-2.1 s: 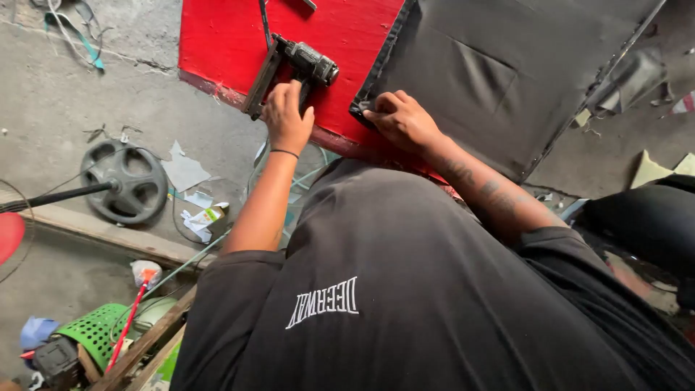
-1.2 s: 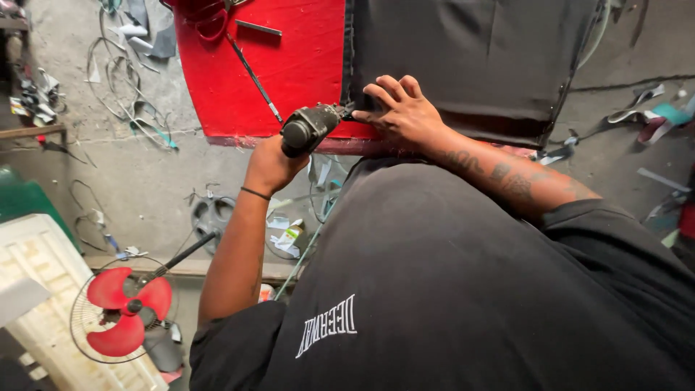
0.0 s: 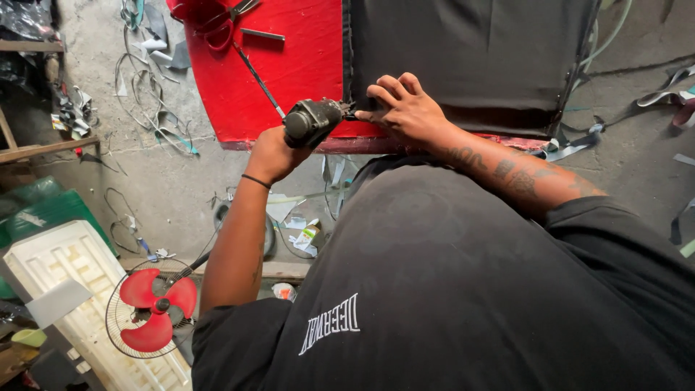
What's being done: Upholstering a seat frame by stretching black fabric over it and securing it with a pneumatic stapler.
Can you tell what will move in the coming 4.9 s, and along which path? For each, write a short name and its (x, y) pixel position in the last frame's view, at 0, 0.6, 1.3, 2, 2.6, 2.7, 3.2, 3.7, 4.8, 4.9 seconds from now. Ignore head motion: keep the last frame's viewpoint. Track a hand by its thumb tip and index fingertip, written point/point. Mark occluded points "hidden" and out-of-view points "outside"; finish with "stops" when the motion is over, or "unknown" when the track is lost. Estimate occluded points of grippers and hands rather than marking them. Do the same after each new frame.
pneumatic stapler: (312, 126) (317, 135) (311, 139) (301, 99) stops
seat frame covered in black fabric: (465, 52) (464, 52) (466, 54) (453, 64) (448, 72) (448, 73) (438, 91) (437, 91) (453, 74) (453, 72)
left hand: (311, 146)/(299, 147) (320, 160)/(309, 155) (327, 156)/(321, 163) (325, 107)/(306, 91) (373, 125)/(374, 107) (381, 120)/(371, 110) (366, 120)/(355, 113) (373, 126)/(368, 112) (399, 126)/(407, 132) (399, 128)/(410, 131)
right hand: (366, 138)/(365, 118) (376, 130)/(384, 128) (380, 128)/(375, 111) (424, 108)/(420, 118) (420, 110)/(413, 116) (419, 111)/(410, 116) (377, 117)/(385, 121) (434, 121)/(429, 123) (474, 127)/(459, 133) (476, 127)/(460, 132)

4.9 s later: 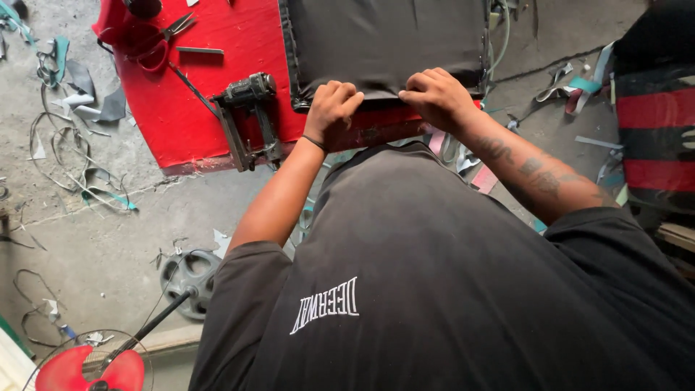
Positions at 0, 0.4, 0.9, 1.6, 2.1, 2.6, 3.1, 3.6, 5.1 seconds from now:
pneumatic stapler: (250, 111) (250, 111) (250, 111) (239, 111) (354, 135) (365, 124) (377, 123) (386, 129) (453, 119)
seat frame covered in black fabric: (386, 38) (385, 36) (386, 26) (390, 30) (394, 28) (392, 32) (394, 34) (403, 24) (406, 28)
left hand: (347, 98)/(357, 100) (351, 118)/(360, 96) (353, 128)/(359, 100) (262, 129)/(251, 129) (374, 150)/(377, 173) (381, 136)/(381, 152) (395, 138)/(393, 140) (407, 141)/(403, 143) (466, 139)/(464, 156)
right hand: (416, 91)/(403, 97) (401, 126)/(392, 90) (389, 127)/(381, 94) (405, 130)/(395, 126) (404, 139)/(402, 131) (411, 144)/(408, 134) (416, 145)/(414, 132) (459, 111)/(443, 87) (498, 61)/(470, 59)

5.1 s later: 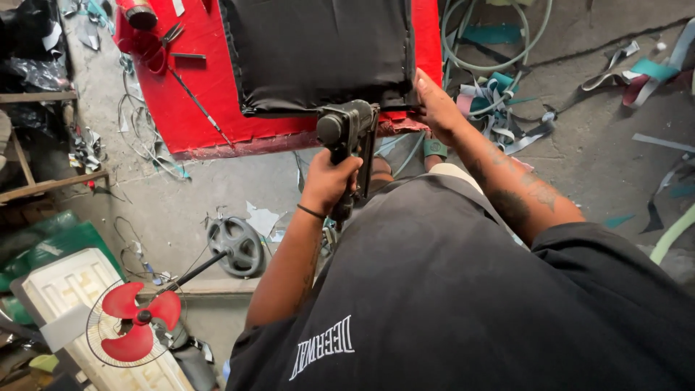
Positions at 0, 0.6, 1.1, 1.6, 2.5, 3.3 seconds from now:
pneumatic stapler: (347, 141) (361, 133) (317, 159) (224, 180) (221, 140) (226, 137)
seat frame covered in black fabric: (321, 46) (319, 44) (318, 44) (299, 35) (308, 39) (318, 31)
left hand: (360, 161)/(351, 178) (370, 156)/(360, 167) (330, 179)/(320, 195) (238, 184)/(238, 195) (234, 159)/(233, 173) (238, 157)/(239, 161)
right hand: (420, 76)/(402, 71) (450, 75)/(412, 78) (389, 99)/(422, 62) (381, 72)/(404, 20) (296, 129)/(265, 112) (301, 138)/(308, 131)

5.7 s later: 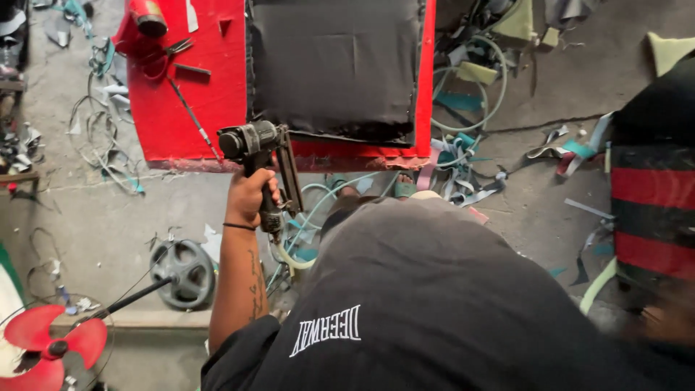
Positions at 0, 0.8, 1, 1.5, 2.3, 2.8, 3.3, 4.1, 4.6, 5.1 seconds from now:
pneumatic stapler: (261, 157) (273, 162) (262, 164) (230, 168) (207, 128) (221, 132) stops
seat frame covered in black fabric: (335, 61) (330, 66) (331, 67) (334, 48) (321, 40) (336, 29) (338, 29) (366, 20) (335, 40) (337, 54)
left hand: (274, 173)/(271, 176) (283, 178)/(285, 175) (275, 179)/(275, 183) (240, 170)/(241, 176) (220, 124)/(212, 129) (302, 153)/(301, 157) (336, 151)/(327, 169) (358, 111)/(332, 118) (281, 98)/(259, 98) (293, 155)/(289, 166)

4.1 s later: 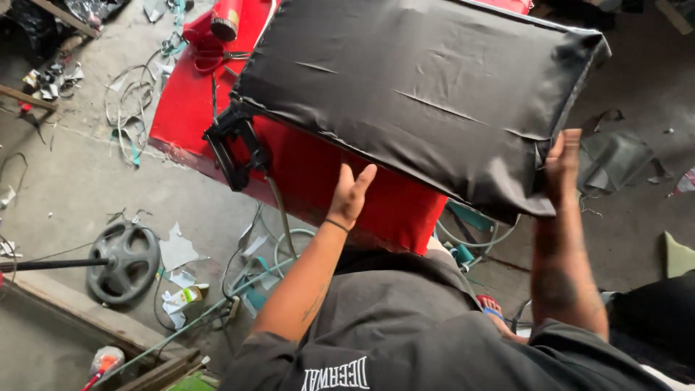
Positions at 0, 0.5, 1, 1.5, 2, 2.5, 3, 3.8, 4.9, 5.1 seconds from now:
seat frame covered in black fabric: (413, 96) (378, 101) (375, 111) (363, 110) (361, 119) (358, 107) (361, 119) (359, 116) stops
left hand: (372, 168)/(345, 165) (304, 124)/(284, 116) (290, 182)/(282, 191) (272, 165)/(270, 173) (269, 163)/(270, 167) (270, 177)/(260, 185) (262, 166)/(259, 168) (422, 209)/(426, 189) (422, 188)/(419, 198) (422, 190)/(418, 201)
right hand: (577, 131)/(553, 119) (438, 220)/(435, 229) (472, 187)/(479, 188) (424, 201)/(443, 206) (436, 189)/(439, 186) (435, 199)/(437, 199) (440, 186)/(446, 185) (435, 201)/(436, 200) (443, 196)/(442, 194) (438, 202)/(438, 191)

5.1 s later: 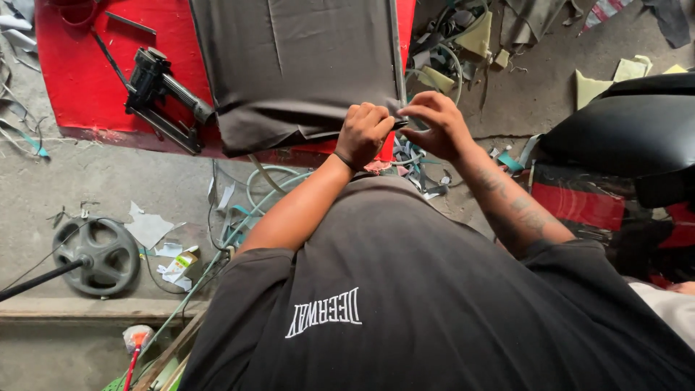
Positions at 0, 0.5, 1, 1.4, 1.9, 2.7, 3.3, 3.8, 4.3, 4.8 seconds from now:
pneumatic stapler: (164, 98) (164, 98) (164, 98) (164, 98) (150, 85) (266, 192) (317, 163) (311, 168) (316, 162) (322, 163)
seat frame covered in black fabric: (302, 56) (304, 57) (302, 55) (286, 49) (270, 54) (271, 66) (276, 66) (271, 66) stops
left hand: (387, 117)/(385, 128) (391, 131)/(395, 122) (264, 164)/(279, 167) (177, 111)/(177, 102) (180, 108)/(131, 85) (279, 202)/(279, 208) (327, 181)/(325, 195) (324, 186)/(324, 203) (325, 182)/(325, 199) (331, 185)/(329, 199)
right hand: (403, 124)/(401, 115) (403, 126)/(401, 123) (394, 120)/(409, 98) (368, 126)/(376, 107) (335, 134)/(345, 114) (338, 141)/(347, 122) (338, 139)/(350, 116) (341, 130)/(344, 112) (334, 132)/(338, 117) (335, 131)/(339, 123)

